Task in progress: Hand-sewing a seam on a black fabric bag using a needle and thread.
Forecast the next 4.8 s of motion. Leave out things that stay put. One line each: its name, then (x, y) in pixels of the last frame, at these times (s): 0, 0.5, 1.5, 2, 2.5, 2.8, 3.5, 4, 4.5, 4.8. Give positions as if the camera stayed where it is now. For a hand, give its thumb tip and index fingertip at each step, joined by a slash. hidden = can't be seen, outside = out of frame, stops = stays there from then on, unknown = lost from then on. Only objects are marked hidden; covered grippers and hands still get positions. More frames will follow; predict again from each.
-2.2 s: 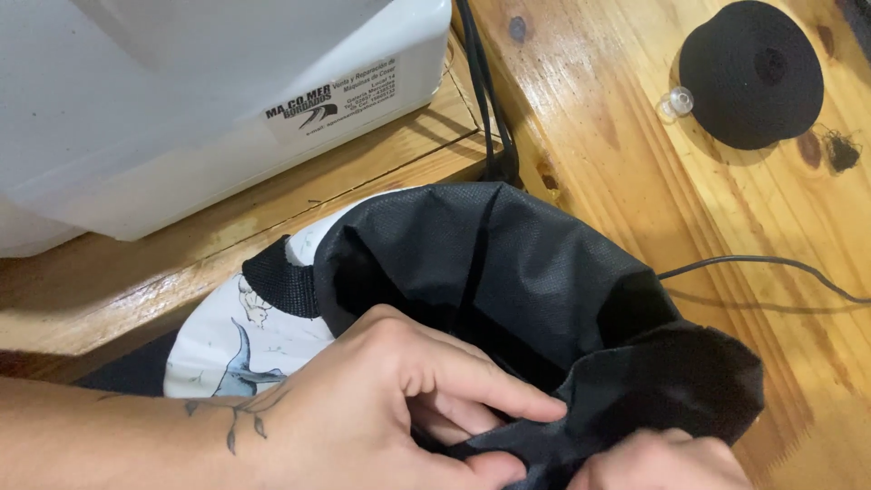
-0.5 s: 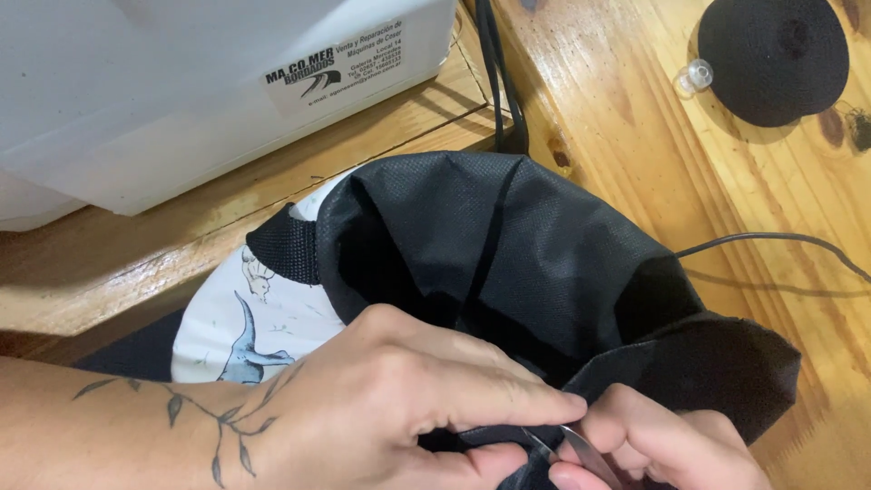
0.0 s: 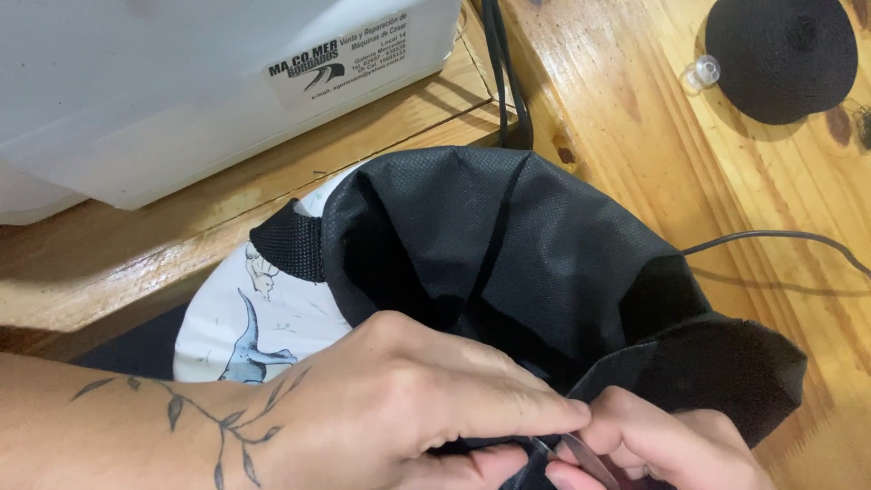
black-lined dinosaur-print fabric bag: (501, 320) (499, 317) (502, 316) (506, 316) (499, 329) (510, 328) (521, 329) (526, 330) (519, 324) (517, 325)
metal thread snips: (589, 464) (609, 468) (593, 462) (611, 473) (633, 488) (593, 489) (592, 481) (588, 473) (595, 475) (585, 480)
left hand: (532, 464)/(587, 420) (539, 460)/(591, 399) (546, 460)/(592, 394) (535, 452)/(591, 394) outside/(583, 458) outside/(613, 464) outside/(621, 472) outside/(637, 467) outside/(626, 456) outside/(619, 450)
right hand: (552, 467)/(599, 488) (560, 471)/outside (554, 465)/(611, 488) (568, 478)/outside (577, 484)/outside outside (546, 473)/outside (545, 465)/outside (550, 474)/outside (536, 489)/outside

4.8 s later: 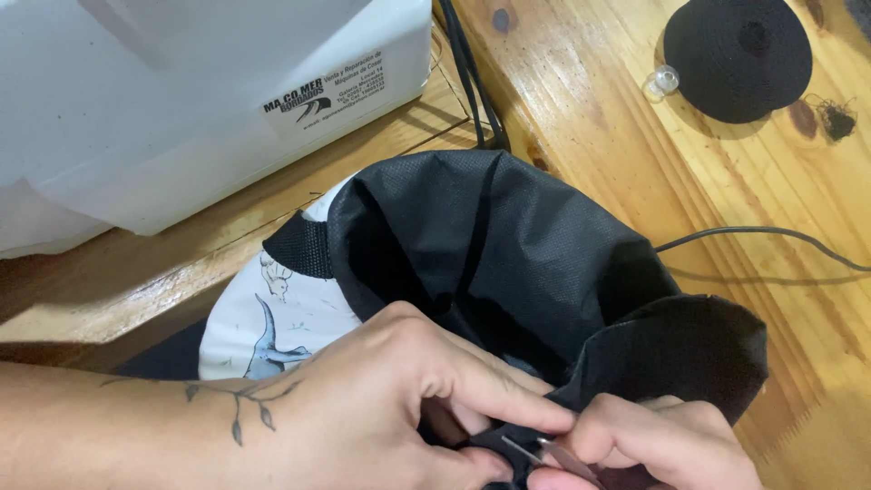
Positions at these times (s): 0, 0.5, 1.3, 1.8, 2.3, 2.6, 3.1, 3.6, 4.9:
left hand: (506, 467)/(582, 421) (493, 459)/(572, 403) (492, 448)/(580, 414) (492, 456)/(577, 410) (488, 449)/(575, 406) (488, 449)/(574, 407) (495, 449)/(573, 407) (491, 458)/(575, 413) (505, 464)/(575, 404)
right hand: (524, 474)/outside (534, 475)/outside (526, 468)/outside (526, 464)/outside (534, 452)/outside (533, 450)/outside (535, 445)/(598, 487) (522, 456)/outside (529, 448)/outside

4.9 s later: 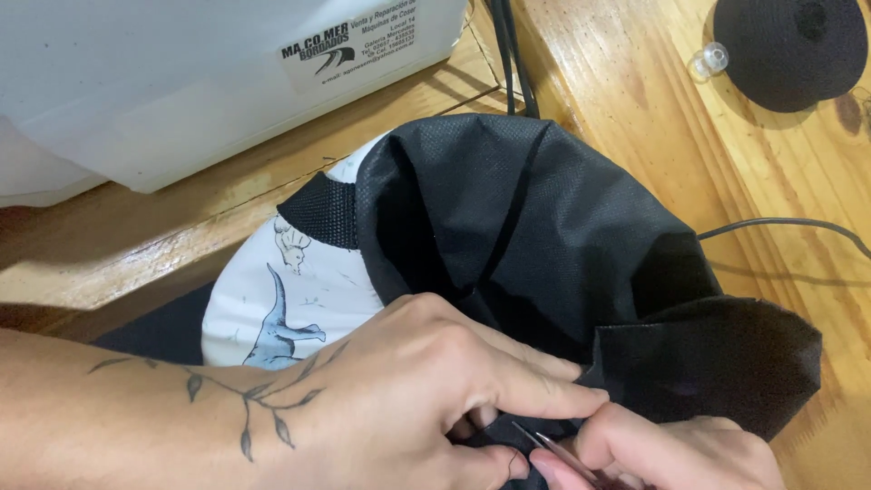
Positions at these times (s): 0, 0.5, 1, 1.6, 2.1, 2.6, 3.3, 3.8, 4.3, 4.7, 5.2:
black-lined dinosaur-print fabric bag: (514, 297) (516, 297) (516, 295) (512, 295) (514, 303) (553, 357) outside (626, 450) (567, 379) (553, 319) (536, 298)
metal thread snips: (570, 461) (573, 465) (571, 465) (565, 471) (608, 466) (799, 433) outside outside (576, 444) (628, 452) (673, 460)
left hand: (534, 464)/(616, 405) (538, 476)/(621, 399) (527, 458)/(615, 402) (534, 479)/(618, 408) (504, 470)/(626, 387) (549, 462)/(618, 325) outside outside (562, 484)/(548, 458) (569, 410)/(619, 409) (547, 394)/(616, 373)
right hand: (545, 442)/outside (541, 450)/outside (551, 465)/outside (539, 466)/outside (572, 469)/outside (796, 417)/(788, 422) outside outside (546, 465)/(579, 467) (610, 470)/(646, 482) unknown

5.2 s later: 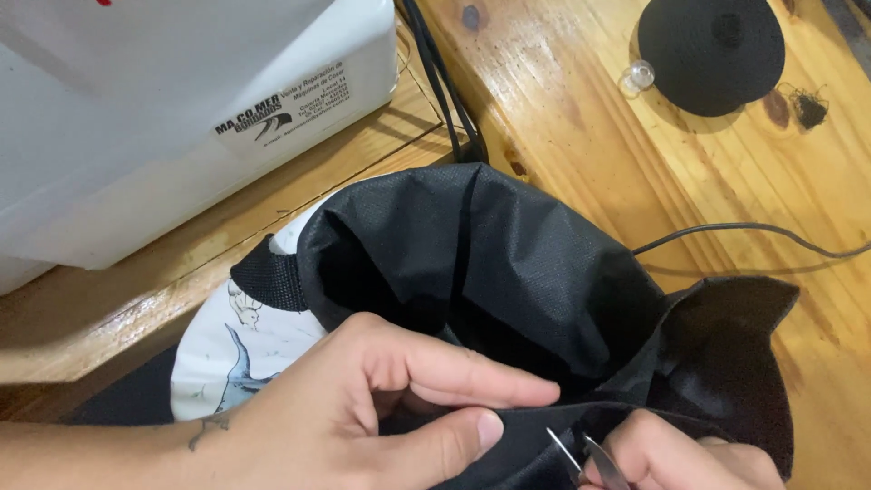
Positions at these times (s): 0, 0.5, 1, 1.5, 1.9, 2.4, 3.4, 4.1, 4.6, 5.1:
black-lined dinosaur-print fabric bag: (483, 333) (493, 355) (479, 361) (472, 377) (470, 379) (476, 380) (484, 341) (482, 341) (464, 361) (494, 391)
metal thread snips: (638, 463) (679, 464) (693, 415) (616, 455) (604, 451) (605, 452) (601, 471) (598, 470) (675, 438) (744, 453)
left hand: (496, 427)/(561, 397) (485, 400)/(550, 333) (466, 379)/(537, 364) (495, 421)/(537, 377) (488, 421)/(547, 374) (489, 426)/(551, 379) (515, 443)/(571, 402) (514, 441)/(576, 417) (509, 460)/(566, 445) outside/(590, 442)

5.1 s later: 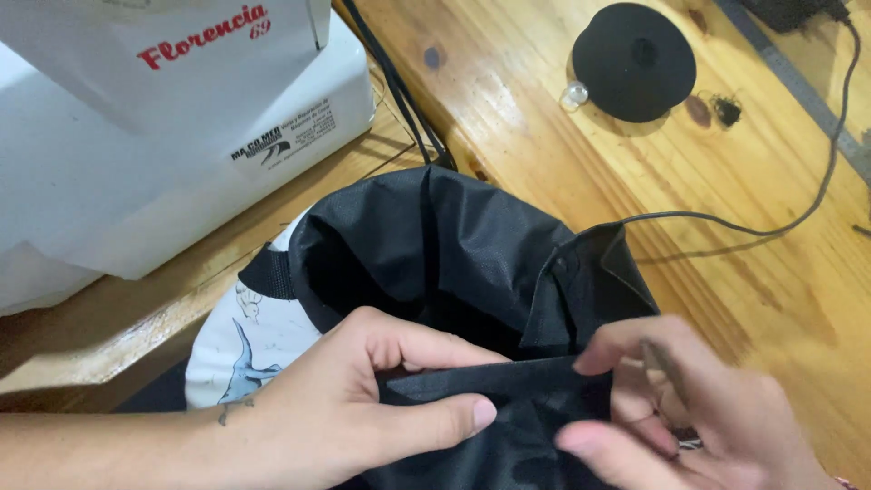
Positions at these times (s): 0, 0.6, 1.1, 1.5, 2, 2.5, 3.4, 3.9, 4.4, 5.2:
black-lined dinosaur-print fabric bag: (456, 340) (460, 370) (469, 364) (460, 394) (454, 397) (477, 378) (471, 378) (460, 389) (461, 381) (475, 428)
metal thread snips: (674, 388) (687, 393) (682, 390) (647, 487) (632, 466) (868, 226) (688, 421) (648, 414) (712, 408) (748, 432)
left hand: (494, 409)/(536, 377) (493, 414)/(528, 393) (491, 390)/(450, 427) (531, 438)/(541, 424) (503, 447)/(512, 434) (493, 393)/(495, 393) (470, 416)/(510, 407) (501, 349)/(477, 394) (522, 428)/(514, 409) (505, 350)/(450, 352)
right hand: (574, 432)/(589, 372) (579, 362)/(607, 377) (597, 345)/(646, 385) (578, 478)/(553, 476) (574, 428)/(553, 457) (758, 152)/(765, 154) (591, 429)/(567, 333) (550, 422)/(545, 374) (565, 424)/(552, 407) (587, 397)/(605, 314)

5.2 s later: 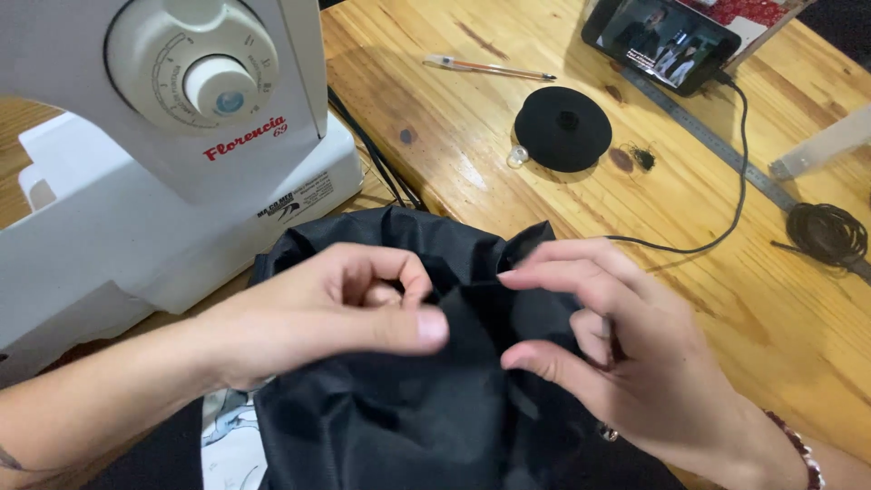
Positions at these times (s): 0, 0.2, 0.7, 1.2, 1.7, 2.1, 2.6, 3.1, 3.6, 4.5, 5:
black-lined dinosaur-print fabric bag: (429, 374) (424, 372) (400, 339) (392, 308) (386, 279) (391, 281) (389, 277) (392, 286) (369, 318) (368, 355) (389, 350)
metal thread snips: (611, 361) (610, 392) (540, 357) (518, 345) (495, 345) (496, 350) (495, 350) (494, 349) (542, 359) (517, 380) (516, 383)
left hand: (444, 316)/(411, 326) (436, 330)/(413, 336) (400, 313)/(388, 344) (426, 319)/(443, 301) (407, 317)/(443, 328) (411, 324)/(443, 332) (407, 303)/(412, 338) (424, 321)/(424, 340) (424, 298)/(329, 321) (432, 318)/(361, 359) (440, 338)/(420, 370)
right hand: (512, 355)/(513, 291) (534, 340)/(540, 305) (513, 342)/(488, 368) (476, 354)/(516, 364) (456, 353)/(513, 363) (460, 355)/(505, 365) (452, 353)/(489, 368) (459, 358)/(500, 373) (495, 375)/(501, 380) (487, 348)/(465, 376) (490, 364)/(472, 391)

